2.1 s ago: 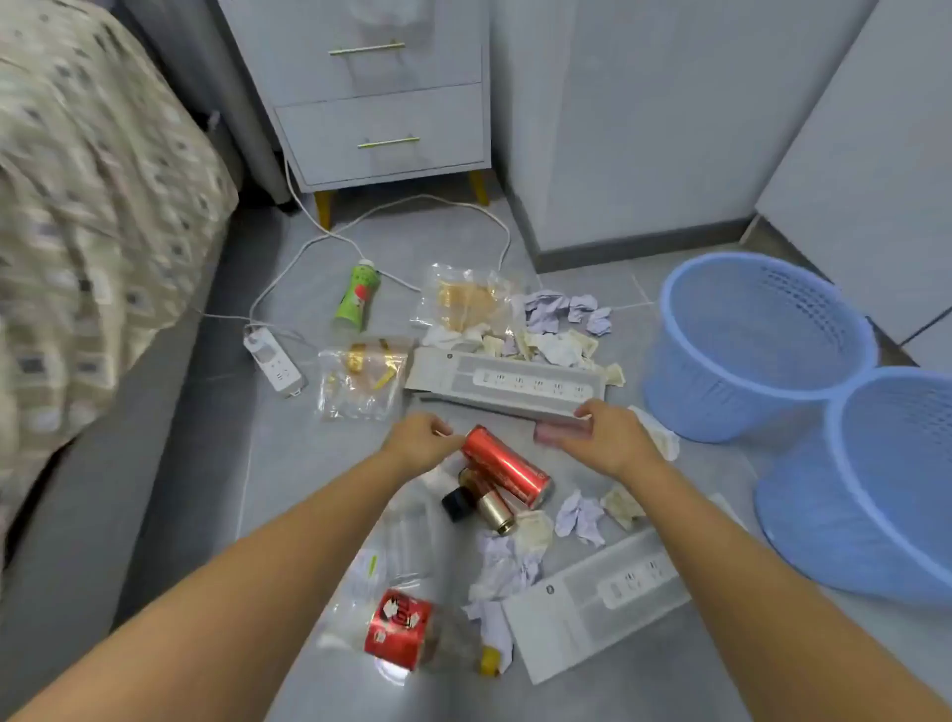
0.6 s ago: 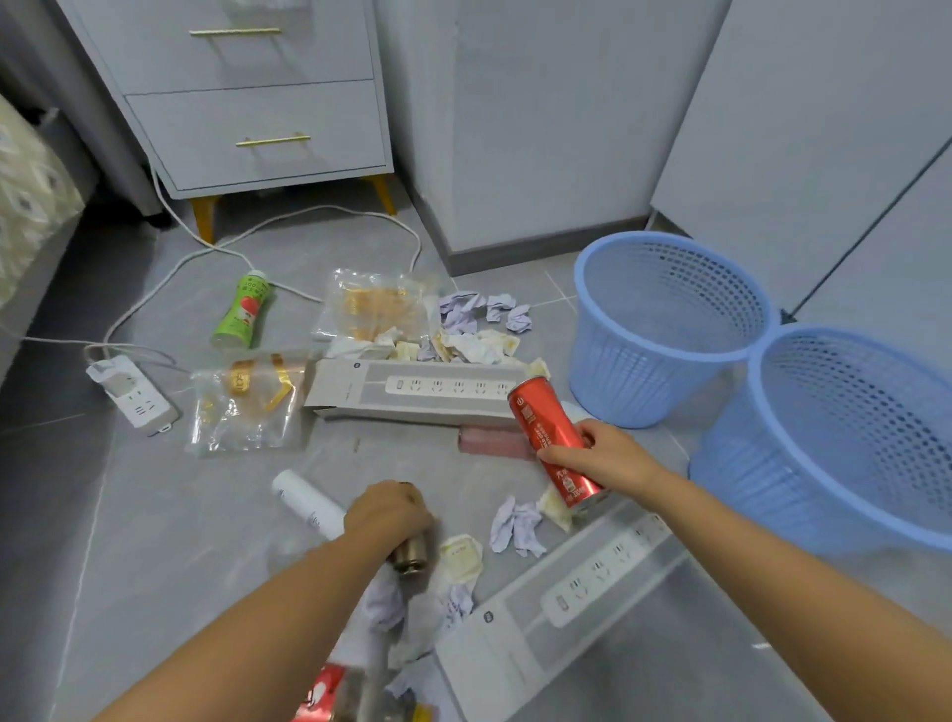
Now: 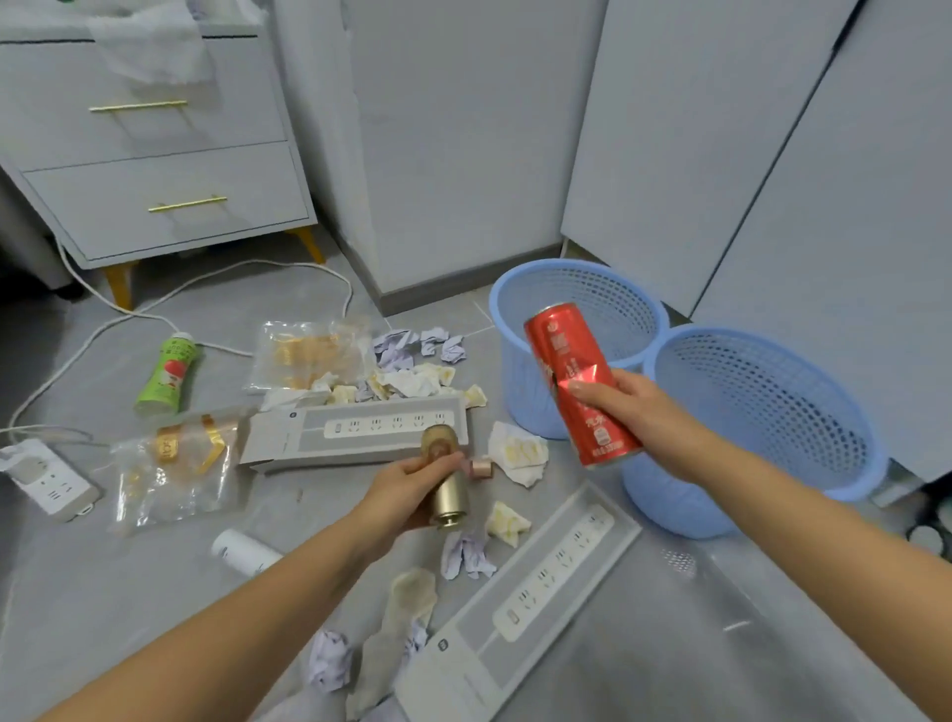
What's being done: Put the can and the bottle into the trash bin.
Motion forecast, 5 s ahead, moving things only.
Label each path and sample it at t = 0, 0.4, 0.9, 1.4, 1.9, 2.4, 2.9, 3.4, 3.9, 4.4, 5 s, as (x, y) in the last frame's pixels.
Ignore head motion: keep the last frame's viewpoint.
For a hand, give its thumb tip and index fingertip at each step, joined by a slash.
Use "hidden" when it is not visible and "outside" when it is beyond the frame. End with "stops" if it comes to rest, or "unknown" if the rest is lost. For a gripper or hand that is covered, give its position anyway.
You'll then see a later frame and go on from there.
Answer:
red drink can: (582, 384) (806, 378) (728, 443) (710, 471) stops
gold and brown bottle: (443, 476) (586, 455) (586, 442) (603, 401) (734, 360) hidden hidden hidden hidden hidden hidden
white spray bottle: (250, 555) (250, 555) (250, 555) (250, 555) (250, 555) (270, 562) (278, 560) (277, 561) (374, 506) (506, 479) (541, 496)
dark bottle cap: hidden hidden hidden hidden hidden (314, 598) (314, 597) (315, 595) (405, 507) (422, 499) (442, 490)
left hand: (464, 460)/(459, 472) (601, 438)/(593, 459) (597, 426)/(589, 443) (605, 384)/(612, 384) (531, 432)/(530, 439) (300, 564)/(304, 534) (270, 573)/(294, 531) (298, 581)/(323, 545) (381, 530)/(381, 495) (442, 434)/(452, 439) (456, 508)/(446, 485)
right hand: (560, 390)/(560, 387) (756, 386)/(769, 374) (689, 476)/(705, 464) (597, 390)/(595, 370) (713, 360)/(727, 371) (676, 485)/(681, 478) (651, 462)/(654, 465) (638, 331)/(632, 308) (506, 522)/(488, 494) (471, 499)/(473, 487) (502, 507)/(506, 512)

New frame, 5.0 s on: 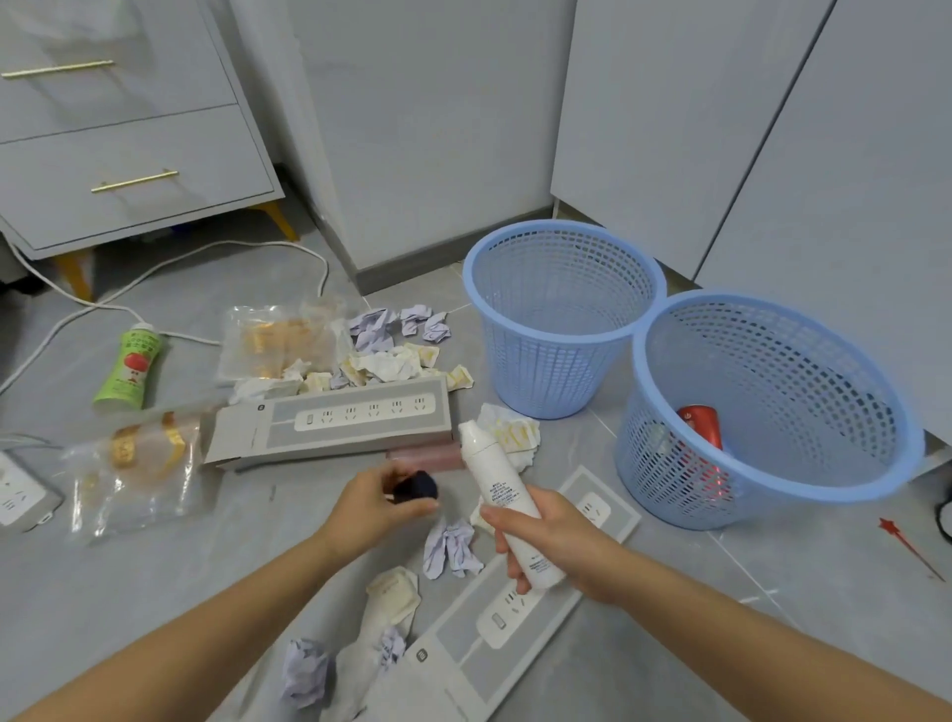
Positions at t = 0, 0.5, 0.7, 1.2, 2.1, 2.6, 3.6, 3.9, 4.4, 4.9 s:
white spray bottle: (510, 506) (469, 544) (480, 551) (520, 531) (753, 432) (697, 438) hidden hidden hidden hidden
dark bottle cap: (415, 488) (415, 447) (434, 452) (462, 429) (713, 368) (673, 402) hidden hidden hidden hidden
pink bottle: (431, 457) (431, 457) (431, 457) (431, 457) (431, 457) (431, 457) (431, 457) (417, 464) (424, 484) (587, 334)
clear plastic cup: (220, 693) (220, 693) (220, 693) (220, 693) (220, 693) (220, 693) (309, 529) (324, 502) (300, 512) (394, 474)
left hand: (432, 507)/(422, 482) (388, 426)/(440, 446) (423, 429)/(454, 449) (450, 410)/(485, 434) (457, 529)/(463, 531) (339, 564)/(343, 563) (321, 502)/(319, 493) (330, 474)/(339, 469) (305, 481)/(314, 487) (397, 440)/(415, 448)
right hand: (475, 512)/(483, 515) (444, 538)/(452, 544) (448, 535)/(456, 542) (481, 514)/(490, 519) (713, 434)/(730, 426) (673, 454)/(693, 453) (456, 491)/(455, 491) (427, 440)/(447, 456) (411, 461)/(438, 462) (566, 323)/(578, 289)

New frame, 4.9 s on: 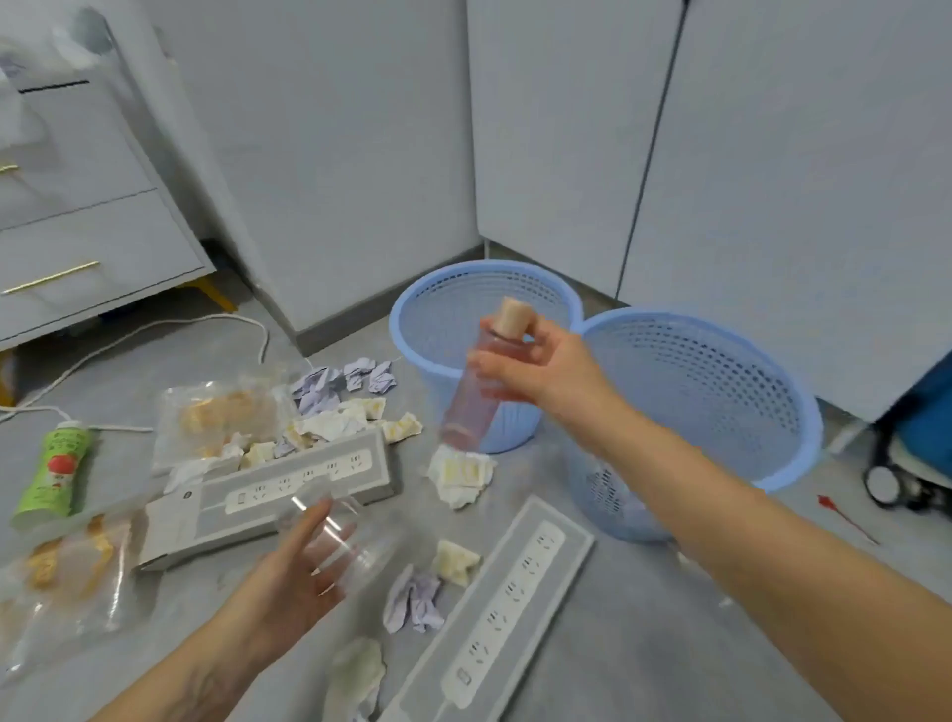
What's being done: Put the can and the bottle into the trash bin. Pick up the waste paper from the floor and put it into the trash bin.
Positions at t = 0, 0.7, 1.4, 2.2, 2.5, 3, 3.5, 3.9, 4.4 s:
pink bottle: (485, 375) (692, 446) hidden hidden hidden hidden hidden hidden hidden
clear plastic cup: (336, 539) (596, 331) (629, 435) stops
clear cola bottle with red label: outside outside outside outside (179, 626) (583, 279) (651, 385) (677, 396) (677, 396)
left hand: (334, 503)/(358, 507) (618, 297)/(591, 303) (425, 453)/(424, 459) outside (215, 642)/(218, 598) (297, 578)/(304, 576) (336, 622)/(341, 614) (379, 595)/(383, 589) (322, 616)/(328, 617)
right hand: (474, 364)/(481, 331) (674, 353)/(681, 367) (622, 394)/(630, 409) (363, 639)/(368, 654) (272, 664)/(289, 602) (519, 332)/(571, 289) (619, 426)/(633, 397) (641, 361)/(703, 305) (399, 598)/(388, 561)

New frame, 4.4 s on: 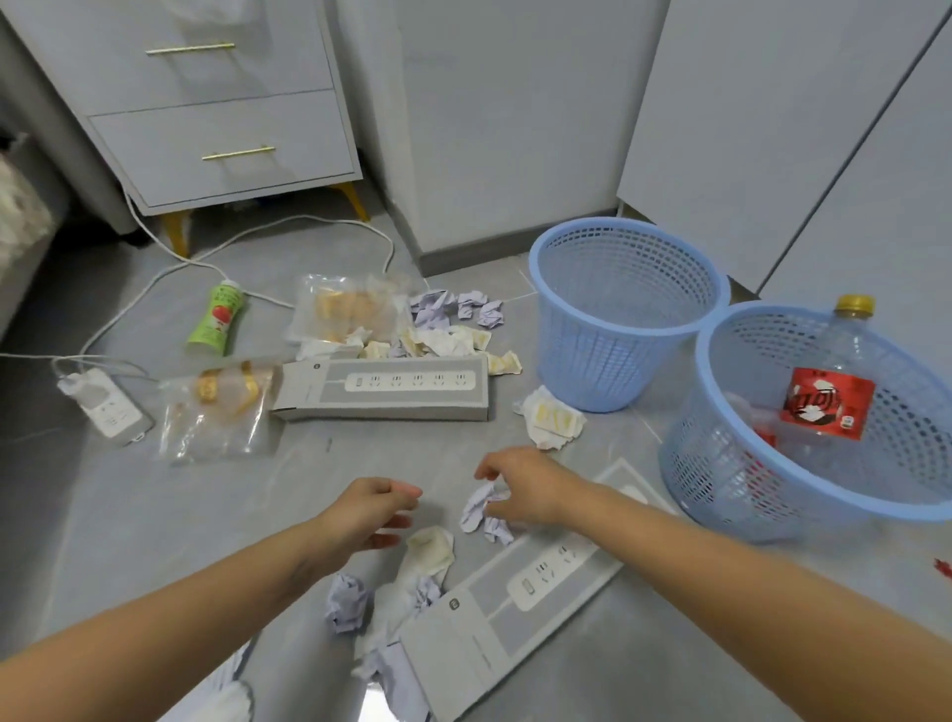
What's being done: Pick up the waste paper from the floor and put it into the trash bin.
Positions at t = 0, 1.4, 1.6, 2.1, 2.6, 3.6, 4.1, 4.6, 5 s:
blue plastic waste basket: (620, 310) (580, 198) (434, 209) (283, 413) (244, 426) (257, 439) (292, 443) (286, 440) (296, 427)
crumpled white paper: (486, 511) (606, 472) (581, 477) (349, 337) (203, 493) stops
long stained tissue: (414, 578) (414, 578) (414, 578) (414, 578) (414, 578) (410, 525) (387, 322) (287, 492) (287, 492)
left hand: (418, 495)/(421, 498) (498, 242)/(484, 230) (329, 273)/(329, 261) (177, 461)/(190, 451) (135, 480)/(148, 476) (150, 495)/(156, 491) (187, 491)/(192, 486) (186, 489)/(189, 483) (199, 474)/(203, 472)
right hand: (484, 503)/(477, 470) (592, 457)/(608, 458) (570, 471)/(583, 466) (387, 335)/(401, 318) (402, 295)/(406, 284) (420, 504)/(445, 502) (422, 321)/(424, 319) (361, 340)/(377, 317) (517, 494)/(532, 474)

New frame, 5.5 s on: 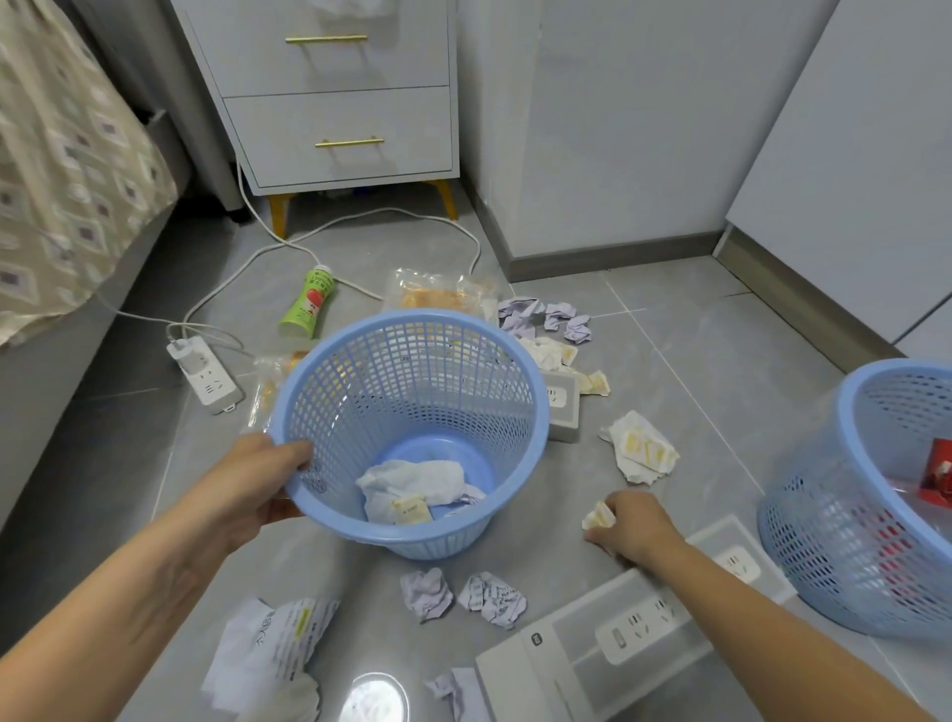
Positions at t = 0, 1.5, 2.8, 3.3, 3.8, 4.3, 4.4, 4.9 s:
blue plastic waste basket: (412, 432) (401, 434) (429, 447) (430, 444) (414, 435) (390, 427) (390, 428) (405, 433)
small yellowish tissue: (599, 518) (427, 504) stops
crumpled paper with print: (492, 598) (492, 598) (532, 396) (501, 503) stops
crumpled paper ball: (425, 594) (425, 594) (425, 594) (425, 594) (422, 591) (471, 545) (524, 489) (487, 360)
left hand: (308, 463)/(315, 457) (300, 469)/(309, 458) (321, 475)/(329, 465) (320, 472)/(331, 458) (308, 465)/(317, 451) (287, 464)/(294, 448) (287, 463)/(295, 448) (305, 465)/(313, 451)
right hand: (585, 530)/(609, 528) (564, 442)/(563, 432) (489, 367)/(500, 391) (564, 280)/(561, 310) (415, 628)/(405, 588) (447, 565)/(462, 542) (492, 500)/(514, 486) (447, 389)/(463, 354)

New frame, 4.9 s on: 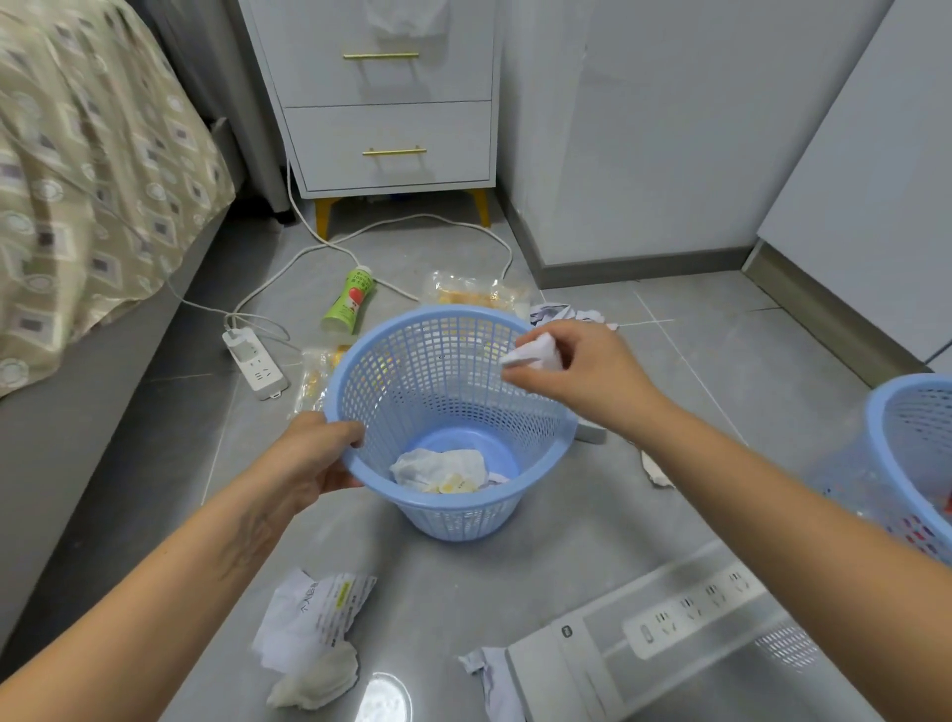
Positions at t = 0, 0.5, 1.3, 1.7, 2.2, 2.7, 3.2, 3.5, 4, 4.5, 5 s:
blue plastic waste basket: (452, 420) (490, 414) (497, 412) (498, 422) (499, 427) (498, 428) (492, 429) (504, 427) (497, 430) stops
crumpled paper ball: (533, 354) (508, 456) stops
white tissue with yellow patch: (656, 469) (656, 469) (654, 455) (677, 356) (495, 454) (489, 482) (489, 482) (489, 482) (489, 482) (489, 482) hidden
printed paper scrap with yellow highlight: (312, 615) (312, 615) (312, 615) (312, 615) (312, 615) (312, 615) (312, 615) (320, 631) (277, 476) (447, 436) (494, 489)
left hand: (359, 444)/(366, 432) (396, 429)/(406, 423) (400, 432)/(412, 430) (401, 444)/(415, 440) (401, 445)/(410, 438) (413, 418)/(417, 434) (357, 497)/(357, 505) (348, 623)/(307, 581) (278, 458)/(269, 484) (451, 399)/(435, 399) (332, 596)/(325, 594)
right hand: (498, 378)/(512, 348) (663, 408)/(684, 406) (647, 461)/(664, 460) (665, 352)/(660, 361) (501, 420)/(541, 440) (505, 390)/(508, 381) (555, 403)/(545, 379) (597, 396)/(622, 373) (599, 394)/(600, 410) stops

